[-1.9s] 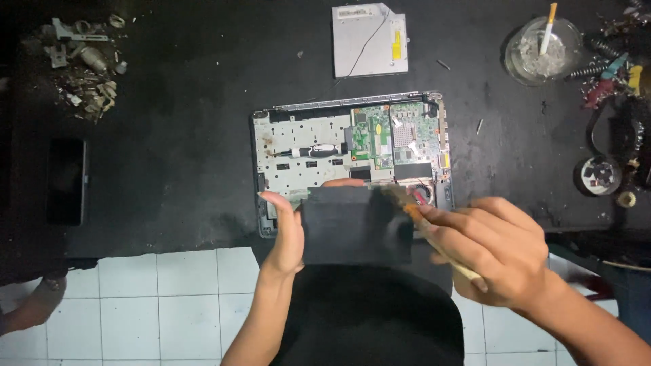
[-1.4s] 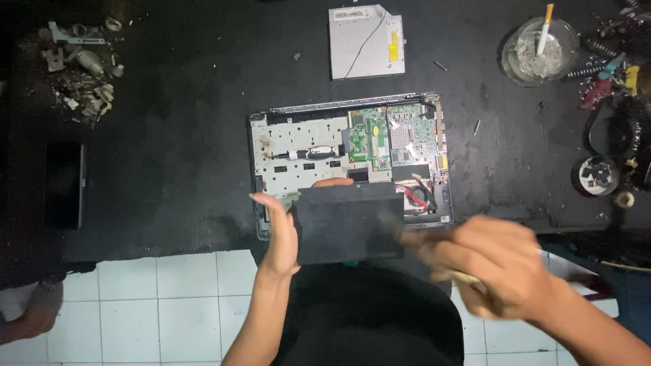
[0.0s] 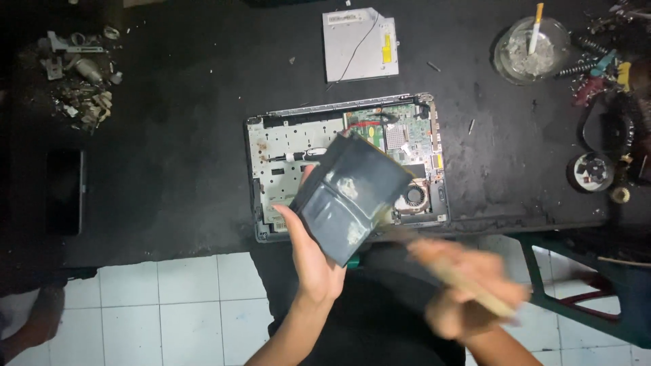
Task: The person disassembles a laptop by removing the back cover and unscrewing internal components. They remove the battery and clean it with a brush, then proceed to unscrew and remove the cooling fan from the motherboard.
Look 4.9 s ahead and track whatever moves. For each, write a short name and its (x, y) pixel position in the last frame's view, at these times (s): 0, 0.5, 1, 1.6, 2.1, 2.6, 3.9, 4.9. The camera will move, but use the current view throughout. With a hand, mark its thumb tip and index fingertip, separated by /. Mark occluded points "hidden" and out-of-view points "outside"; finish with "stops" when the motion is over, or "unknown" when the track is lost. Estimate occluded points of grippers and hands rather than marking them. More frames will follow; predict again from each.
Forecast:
black laptop battery: (351, 196) (337, 178) (362, 194) (332, 197) (315, 205) (345, 236) (339, 238) (337, 234)
wooden-handled brush: (446, 269) (442, 265) (365, 293) (475, 242) (482, 227) (460, 209) (411, 219) (330, 289)
left hand: (275, 207)/(309, 167) (337, 215)/(328, 177) (367, 214)/(353, 209) (306, 207)/(272, 179) (287, 204)/(280, 218) (329, 212)/(319, 232) (280, 210)/(352, 163) (302, 192)/(374, 180)
right hand: (510, 302)/(469, 279) (471, 284)/(466, 268) (378, 335)/(387, 298) (510, 265)/(514, 250) (516, 233)/(512, 221) (494, 212)/(490, 199) (413, 228)/(414, 223) (383, 289)/(356, 309)

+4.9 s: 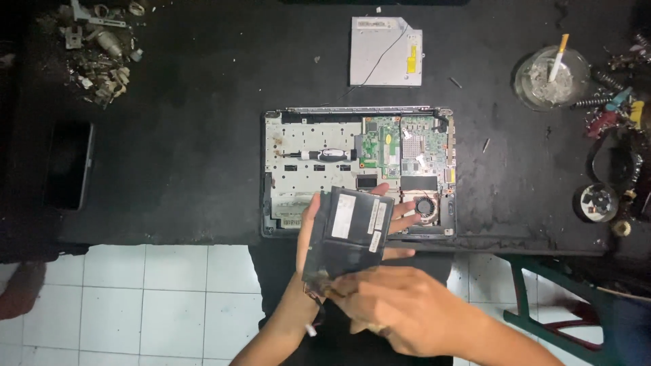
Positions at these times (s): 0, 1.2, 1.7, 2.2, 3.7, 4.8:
black laptop battery: (349, 238) (341, 245) (335, 248) (300, 235) (249, 31) (281, 56)
wooden-handled brush: (341, 293) (358, 299) (404, 240) (426, 311) (423, 285) (421, 285)
left hand: (319, 192)/(390, 188) (309, 201)/(385, 191) (299, 195)/(373, 184) (252, 192)/(320, 164) (249, 22)/(248, 1) (286, 86)/(300, 61)
right hand: (394, 298)/(367, 315) (383, 324)/(366, 295) (405, 270)/(409, 270) (444, 312)/(415, 306) (430, 260)/(421, 266) (430, 261)/(419, 266)

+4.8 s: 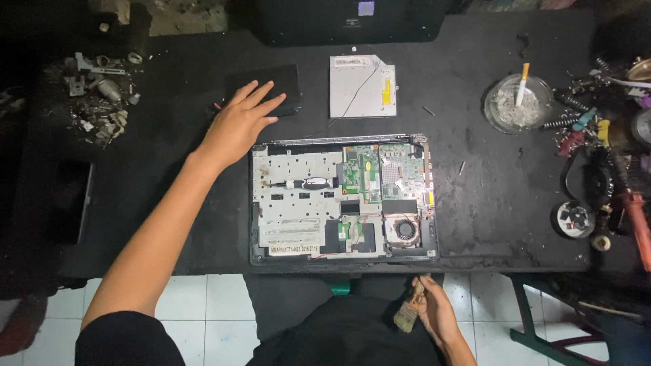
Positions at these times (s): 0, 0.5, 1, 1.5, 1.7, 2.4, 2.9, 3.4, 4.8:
wooden-handled brush: (412, 304) (427, 317) (478, 176) (464, 159) (462, 175) stops
black and white screwdriver: (307, 183) (307, 183) (306, 186) (307, 183) (304, 180) (486, 260) (458, 248) (443, 242) (446, 248)
left hand: (271, 119)/(283, 96) (311, 198)/(312, 173) (306, 193)/(309, 180) (306, 190)/(312, 178) (304, 185)/(311, 172) (333, 228)/(341, 214) (320, 210)/(327, 200) stops
right hand: (422, 278)/(412, 284) (423, 282)/(420, 299) (472, 180)/(473, 185) (460, 170)/(468, 146) (445, 195)/(452, 178) (477, 260)/(515, 249) (445, 251)/(487, 240) (443, 250)/(462, 232) (430, 246)/(473, 240)

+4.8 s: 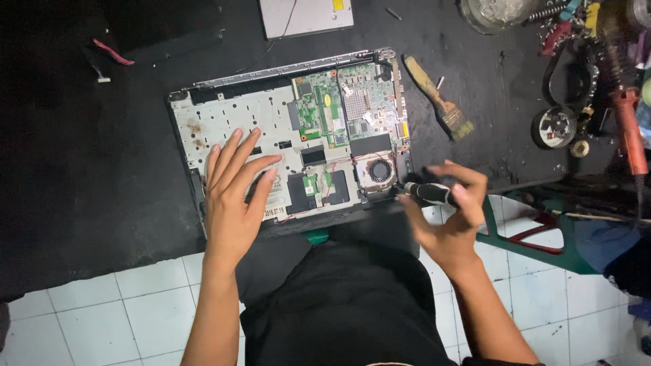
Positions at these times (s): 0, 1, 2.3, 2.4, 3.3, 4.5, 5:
black and white screwdriver: (427, 192) (435, 198) (455, 218) (446, 215) (416, 168) (427, 169) (416, 186)
left hand: (274, 173)/(281, 159) (272, 174)/(279, 159) (369, 231)/(370, 221) (359, 228)/(363, 223) outside (287, 5)/outside (350, 198)/(353, 169)
right hand: (408, 189)/(459, 180) (407, 193)/(469, 192) (422, 215)/(516, 194) (411, 212)/(504, 190) (389, 174)/(453, 154) (398, 171)/(470, 163) (396, 188)/(460, 175)

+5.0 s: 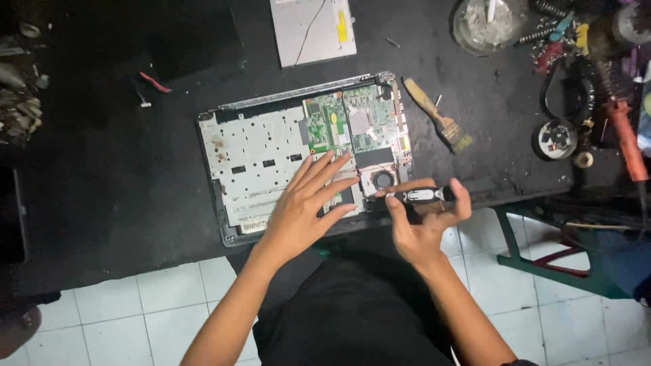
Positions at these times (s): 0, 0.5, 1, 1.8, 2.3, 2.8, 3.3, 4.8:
black and white screwdriver: (419, 194) (411, 194) (389, 198) (376, 202) (379, 202) (386, 199) (393, 204) (405, 176)
left hand: (356, 204)/(359, 177) (349, 199)/(356, 178) (349, 198)/(355, 178) (350, 199)/(356, 179) (350, 198)/(356, 179) (348, 197)/(354, 178) (348, 197)/(354, 179) (322, 157)/(323, 150)
right hand: (401, 197)/(460, 182) (388, 196)/(437, 179) (372, 205)/(403, 180) (368, 208)/(374, 188) (369, 206)/(382, 186) (374, 208)/(394, 188) (374, 208)/(403, 196) (374, 180)/(435, 161)

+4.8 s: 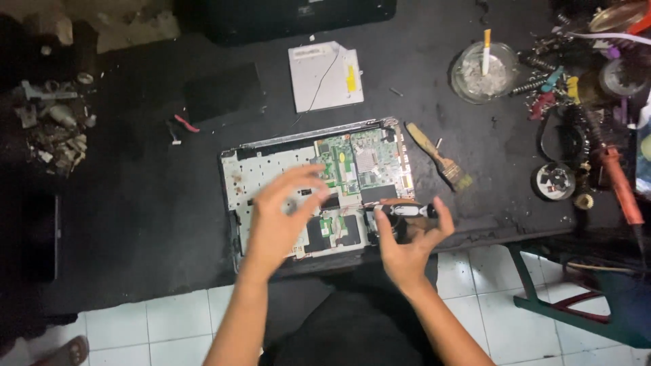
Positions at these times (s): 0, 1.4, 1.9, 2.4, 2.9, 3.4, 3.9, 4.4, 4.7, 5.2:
black and white screwdriver: (405, 210) (490, 213) (420, 202) (423, 204) (422, 204) (420, 201) (412, 228) (404, 226) (415, 231) (417, 238)
laptop cooling fan: (381, 219) (381, 219) (381, 219) (381, 219) (381, 219) (381, 219) (381, 219) (381, 219) (382, 215) (357, 206)
left hand: (328, 192)/(328, 186) (381, 216)/(389, 196) (400, 215)/(395, 192) (401, 215)/(397, 193) (400, 215)/(398, 194) (401, 214)/(395, 189) (391, 205)/(386, 204) (387, 198)/(394, 197) (382, 225)/(387, 198) (360, 212)/(352, 191)
right hand: (377, 214)/(432, 198) (471, 212)/(539, 199) (411, 206)/(411, 191) (411, 206)/(405, 193) (411, 206)/(405, 193) (410, 205)/(412, 188) (404, 229)/(397, 200) (405, 235)/(395, 203) (411, 235)/(405, 213) (408, 245)/(410, 213)

